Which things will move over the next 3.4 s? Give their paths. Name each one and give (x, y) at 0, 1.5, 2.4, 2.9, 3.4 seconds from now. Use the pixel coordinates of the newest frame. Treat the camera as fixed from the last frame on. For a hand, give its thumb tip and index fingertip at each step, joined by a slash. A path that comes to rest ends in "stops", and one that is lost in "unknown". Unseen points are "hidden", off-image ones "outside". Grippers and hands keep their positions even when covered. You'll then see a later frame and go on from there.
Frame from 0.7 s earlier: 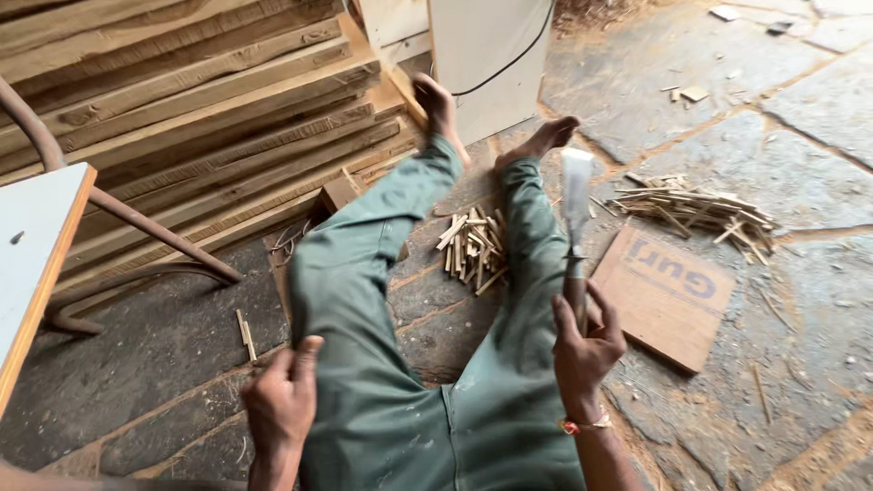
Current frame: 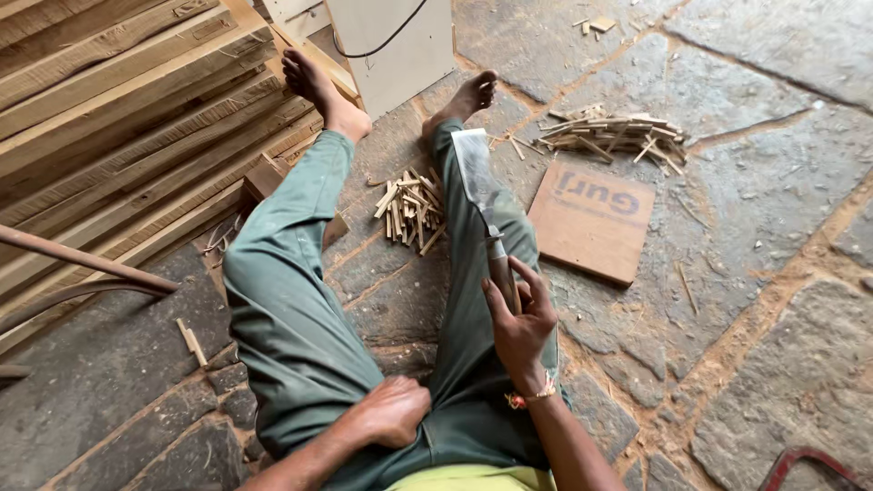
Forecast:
wide chisel with wooden handle: (492, 235) (461, 207) (437, 234) (431, 243) (434, 252)
small thin wooden stick: (196, 348) (196, 348) (177, 338) (166, 333) (247, 212)
left hand: (403, 425)/(405, 421) (357, 225)/(290, 221) (231, 348)/(218, 355) (173, 342)/(167, 336) (241, 232)/(242, 223)
right hand: (489, 283)/(513, 259) (461, 251)/(481, 227) (447, 264)/(458, 246) (444, 271)/(455, 255) (447, 286)/(459, 266)

